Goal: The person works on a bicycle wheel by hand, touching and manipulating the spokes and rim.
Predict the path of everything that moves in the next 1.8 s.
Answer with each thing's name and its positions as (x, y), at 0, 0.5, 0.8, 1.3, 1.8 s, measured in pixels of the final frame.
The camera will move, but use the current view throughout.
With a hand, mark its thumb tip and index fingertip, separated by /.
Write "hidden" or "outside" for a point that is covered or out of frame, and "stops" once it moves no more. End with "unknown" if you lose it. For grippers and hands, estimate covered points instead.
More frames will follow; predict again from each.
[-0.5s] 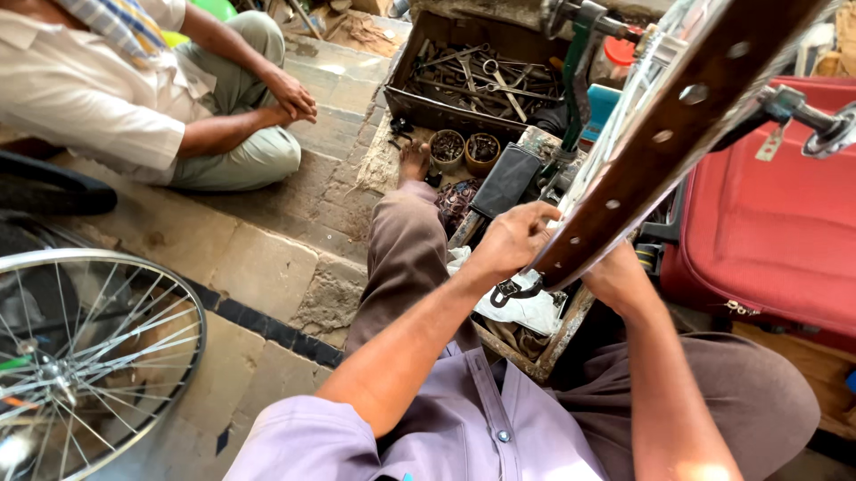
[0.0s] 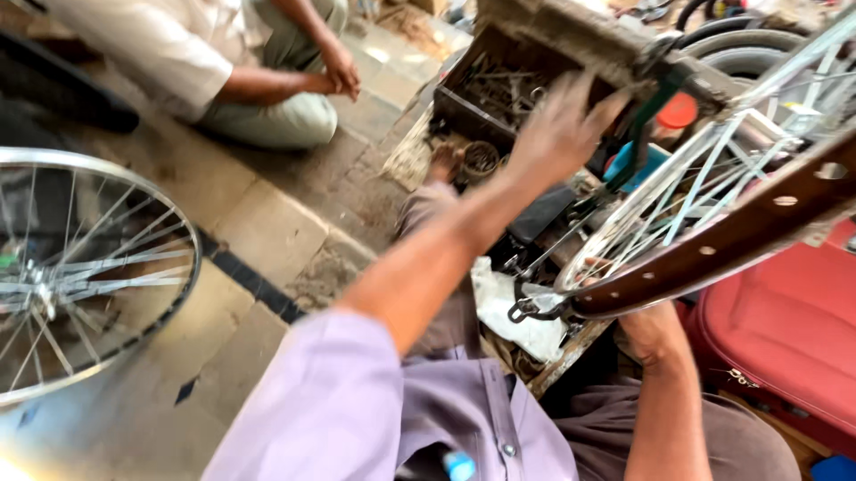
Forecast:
bicycle wheel with brown inner rim: (729, 194) (710, 204) (719, 203) (713, 210) (694, 225)
left hand: (607, 121)/(613, 88) (640, 68)/(603, 61) (615, 256)/(592, 245) (600, 271)/(583, 245) (598, 272)/(600, 258)
right hand: (593, 285)/(589, 267) (573, 292)/(577, 273) (584, 279)/(580, 271) (588, 288)/(584, 280) (596, 285)/(593, 272)

